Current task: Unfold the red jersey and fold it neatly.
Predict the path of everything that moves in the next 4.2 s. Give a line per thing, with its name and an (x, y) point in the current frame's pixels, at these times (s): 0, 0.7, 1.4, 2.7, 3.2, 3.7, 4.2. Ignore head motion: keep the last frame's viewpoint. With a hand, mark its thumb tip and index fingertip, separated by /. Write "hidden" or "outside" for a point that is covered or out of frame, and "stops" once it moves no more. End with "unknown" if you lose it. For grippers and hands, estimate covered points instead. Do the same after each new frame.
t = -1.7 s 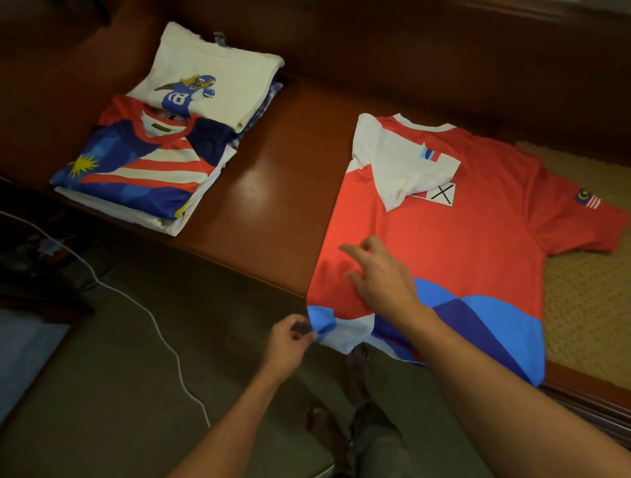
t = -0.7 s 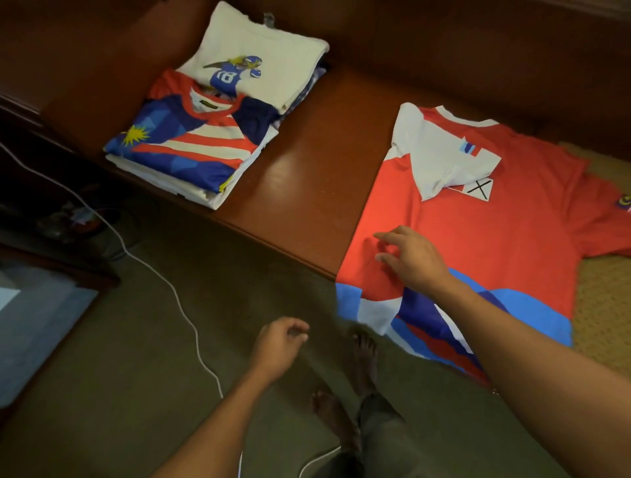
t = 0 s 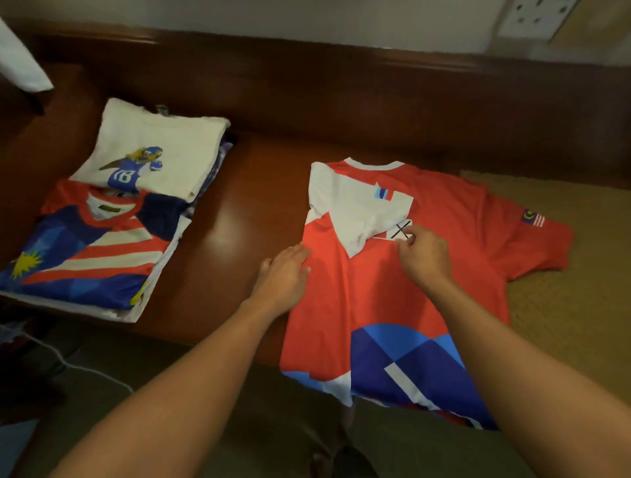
red jersey with white and blue panels: (399, 281) (391, 274) (395, 274) (428, 279) (421, 276) (374, 268) (367, 274)
left hand: (307, 265)/(308, 245) (332, 196)/(331, 174) (348, 198)/(358, 181) (537, 255)/(558, 253) (532, 213)/(547, 217) (418, 171)/(440, 172) (342, 227)/(371, 214)
right hand: (401, 243)/(402, 231) (413, 197)/(419, 197) (461, 254)/(473, 240) (509, 401)/(521, 407) (499, 389)/(511, 393) (417, 368)/(425, 363) (366, 382)/(382, 381)

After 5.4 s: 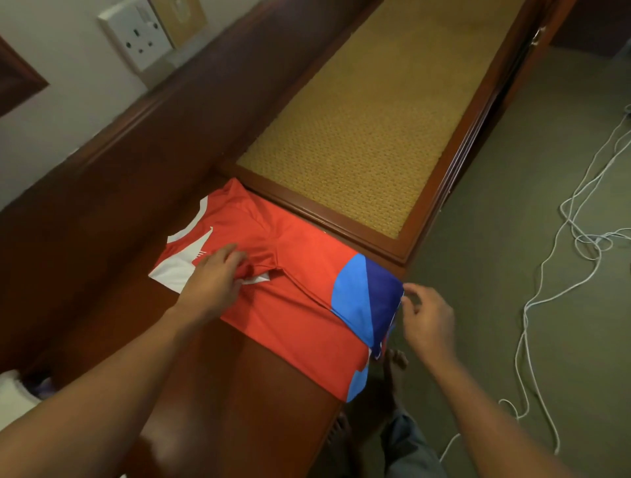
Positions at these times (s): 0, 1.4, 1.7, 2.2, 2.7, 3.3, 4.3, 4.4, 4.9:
red jersey with white and blue panels: (288, 284) (271, 286) (271, 283) (270, 279) (273, 281) (276, 278) (285, 287) stops
left hand: (238, 283)/(244, 260) (216, 270)/(211, 267) (210, 274)/(181, 285) (187, 274)/(186, 282) (215, 300)/(166, 299) (197, 297)/(189, 286) (277, 349)/(260, 335) (273, 356)/(259, 342) (189, 304)/(181, 310)
right hand: (404, 300)/(405, 287) (279, 244)/(273, 230) (246, 249)/(239, 242) (226, 196)/(223, 198) (215, 202)/(211, 201) (241, 216)/(229, 208) (338, 297)/(320, 286) (336, 299)/(318, 287) (260, 289)/(246, 273)

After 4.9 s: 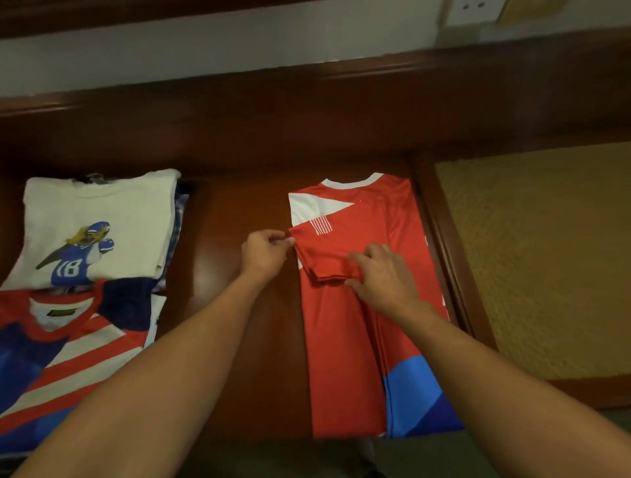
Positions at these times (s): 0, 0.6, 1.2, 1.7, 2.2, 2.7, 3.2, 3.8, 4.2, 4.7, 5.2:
red jersey with white and blue panels: (365, 301) (365, 298) (362, 300) (356, 298) (362, 301) (362, 301) (362, 301) (367, 327) (380, 385) (384, 388) (387, 407)
left hand: (293, 240)/(284, 237) (301, 223)/(300, 222) (344, 216)/(349, 206) (345, 234)/(348, 218) (348, 291)/(349, 279) (345, 422)/(347, 385) (334, 472)/(318, 450) outside outside outside outside
right hand: (347, 284)/(350, 261) (340, 286)/(349, 275) (377, 249)/(387, 251) (380, 261)/(387, 250) (416, 317)/(411, 294) (447, 408)/(443, 378) (465, 440)/(466, 428) outside/(444, 467) outside outside outside

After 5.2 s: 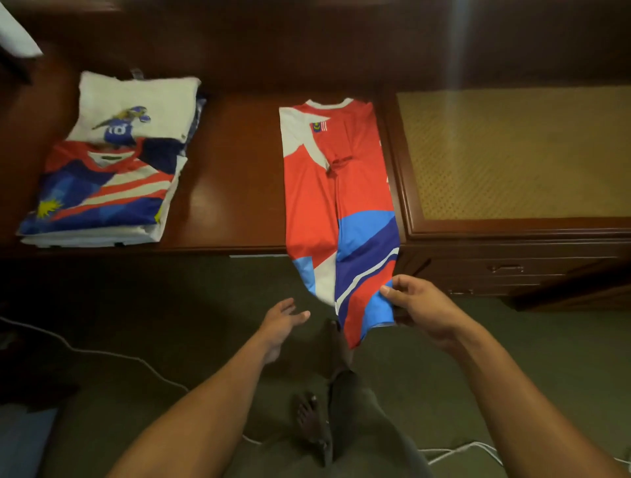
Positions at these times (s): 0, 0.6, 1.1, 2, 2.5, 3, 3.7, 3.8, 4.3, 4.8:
red jersey with white and blue panels: (337, 212) (338, 215) (340, 213) (338, 167) (336, 172) (336, 169) (336, 165) (336, 166) (338, 143) (330, 123)
left hand: (312, 316)/(295, 301) (333, 317)/(332, 314) (303, 313)/(302, 314) (291, 188)/(294, 180) (290, 181)/(292, 183) (287, 166)/(289, 161) (310, 244)/(305, 226) (304, 246)/(304, 226) (285, 194)/(295, 190) (272, 97)/(273, 95)
right hand: (379, 290)/(378, 296) (391, 300)/(389, 303) (401, 299)/(400, 297) (389, 180)/(388, 173) (370, 187)/(370, 177) (369, 156)/(377, 152) (380, 222)/(371, 207) (380, 232)/(371, 210) (397, 194)/(391, 192) (377, 94)/(373, 92)

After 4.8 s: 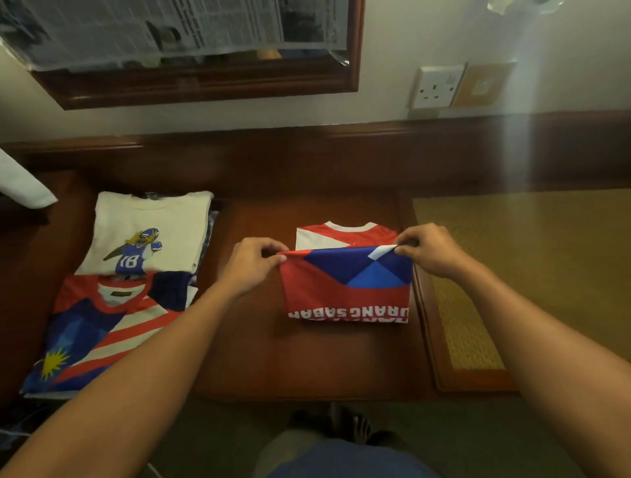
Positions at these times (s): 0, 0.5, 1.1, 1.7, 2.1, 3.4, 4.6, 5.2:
red jersey with white and blue panels: (347, 276) (349, 262) (342, 265) (343, 264) (344, 281) (338, 291) (345, 330) (343, 334)
left hand: (286, 255)/(287, 249) (304, 220)/(305, 219) (326, 267)/(313, 245) (308, 257)/(310, 244) (312, 297)/(318, 301) (296, 326)/(302, 315) (290, 301)/(280, 299) (305, 321)/(297, 309)
right hand: (396, 248)/(392, 245) (391, 227)/(389, 225) (350, 269)/(365, 245) (346, 288)/(348, 277) (376, 287)/(370, 273) (390, 330)/(386, 330) (385, 288)/(395, 292) (380, 316)/(384, 306)

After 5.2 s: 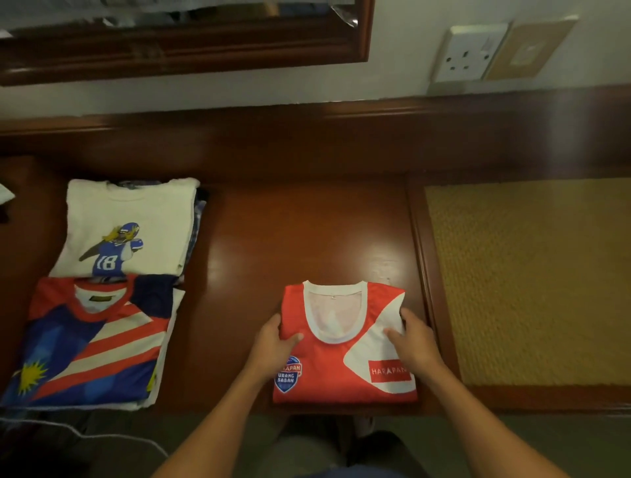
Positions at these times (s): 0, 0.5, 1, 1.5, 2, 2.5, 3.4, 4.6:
red jersey with white and blue panels: (344, 345) (271, 350) (71, 361) (68, 349) (70, 351) (77, 350) (66, 383) (64, 455)
stack of folded shirts with blue flag-pattern jersey: (91, 343) (91, 343) (91, 343) (91, 343) (91, 343) (173, 279) (169, 298) (167, 345)
left hand: (303, 332)/(294, 316) (220, 341)/(211, 324) (16, 354)/(4, 339) (14, 328)/(11, 314) (71, 341)/(59, 310) (44, 351)/(23, 320) (37, 386)/(18, 351) (19, 462)/(15, 413)
right hand: (385, 326)/(389, 313) (320, 319)/(320, 310) (139, 330)/(146, 317) (136, 320)/(152, 309) (79, 353)/(103, 314) (110, 340)/(164, 311) (91, 389)/(128, 339) (103, 449)/(137, 405)

